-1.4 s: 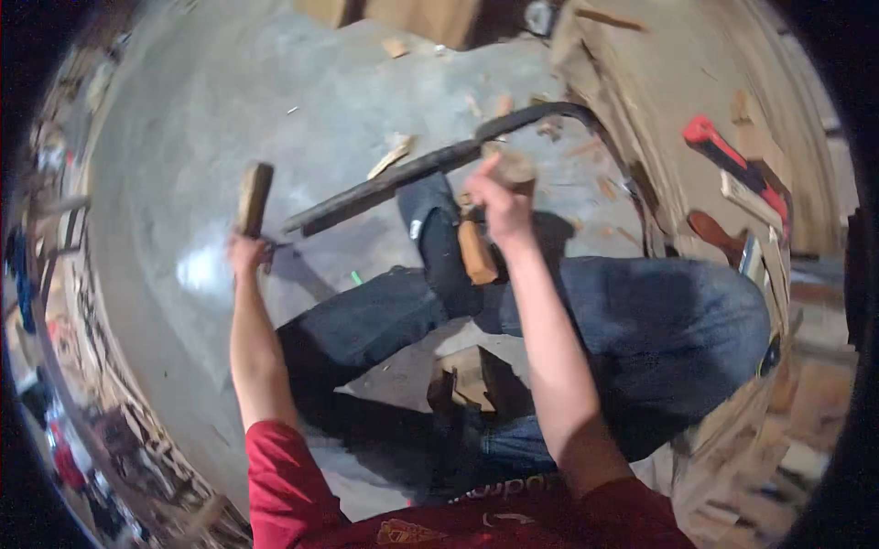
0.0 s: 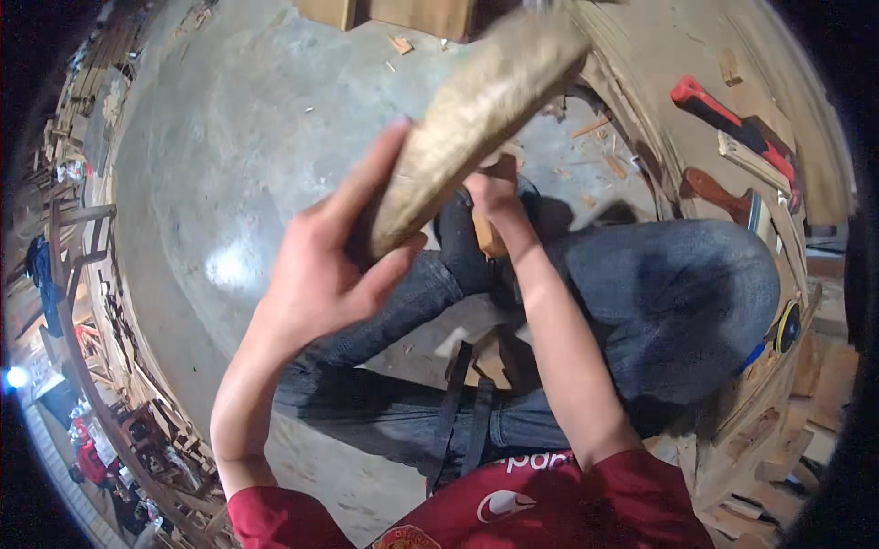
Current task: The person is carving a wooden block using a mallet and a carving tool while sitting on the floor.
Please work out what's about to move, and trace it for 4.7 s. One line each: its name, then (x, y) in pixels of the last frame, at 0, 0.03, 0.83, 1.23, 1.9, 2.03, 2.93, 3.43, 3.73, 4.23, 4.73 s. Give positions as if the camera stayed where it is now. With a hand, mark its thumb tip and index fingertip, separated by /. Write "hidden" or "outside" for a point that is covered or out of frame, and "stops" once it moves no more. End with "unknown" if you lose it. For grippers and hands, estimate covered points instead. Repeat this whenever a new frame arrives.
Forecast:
wooden club mallet: (467, 130) (463, 149) (443, 99) (482, 99) (481, 207) (453, 245) (317, 232) (358, 286) (378, 293) (384, 284) (336, 297)
wooden-handled carving chisel: hidden hidden (498, 128) (501, 143) hidden hidden (435, 223) (453, 219) (460, 215) (457, 217) (439, 242)
left hand: (409, 249)/(409, 129) (407, 252)/(410, 140) (392, 205)/(387, 102) (421, 210)/(431, 101) (433, 292)/(450, 198) (402, 337)/(392, 253) (346, 319)/(272, 258) (357, 375)/(332, 293) (359, 389)/(333, 314) (371, 372)/(334, 297) (360, 384)/(292, 315)
right hand: (446, 160)/(449, 153) (450, 156)/(453, 150) (464, 124)/(475, 134) (462, 139)/(467, 137) (438, 221)/(455, 182) (437, 235)/(450, 217) (396, 237)/(421, 221) (411, 238)/(435, 224) (410, 240)/(432, 229) (413, 245)/(434, 235) (396, 266)/(420, 241)

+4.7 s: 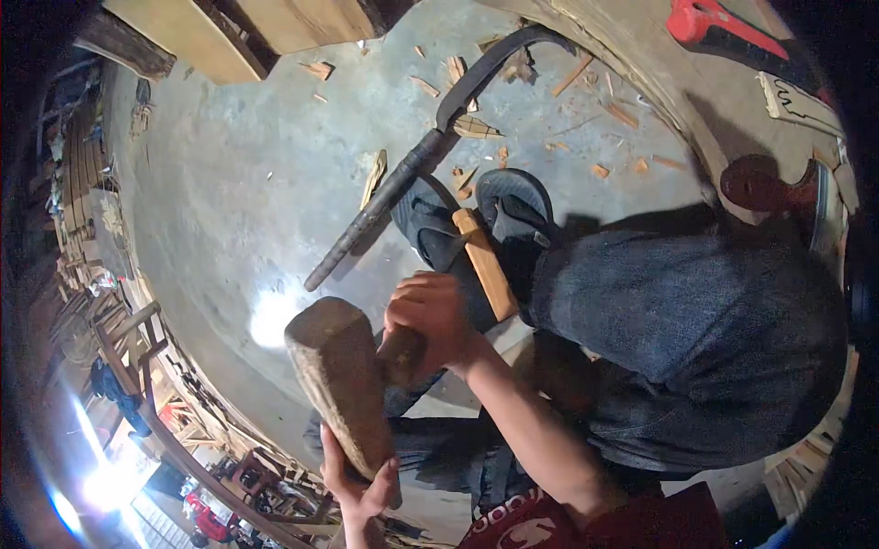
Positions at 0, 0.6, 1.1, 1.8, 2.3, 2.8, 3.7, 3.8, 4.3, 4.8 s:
wooden club mallet: (346, 391) (365, 380) (391, 402) (429, 406) (441, 396) (438, 390) (297, 300) (320, 270) (364, 276) (370, 288)
wooden-handled carving chisel: (419, 318) (434, 297) (444, 306) (455, 298) (475, 288) (470, 292) (437, 328) (417, 346) (392, 362) (385, 262)
left hand: (389, 462)/(314, 421) (404, 457)/(329, 412) (412, 456)/(373, 426) (414, 466)/(385, 441) (399, 450)/(405, 432) (390, 444)/(403, 436) (306, 367)/(274, 330) (325, 324)/(300, 284) (386, 328)/(373, 294) (401, 274)/(386, 268)
right hand: (380, 365)/(398, 325) (397, 328)/(412, 304) (410, 347)/(432, 314) (418, 325)/(441, 308) (440, 298)/(459, 294) (438, 297)/(459, 294) (405, 371)/(422, 338) (394, 390)/(406, 359) (354, 386)/(372, 367) (452, 219)/(474, 194)

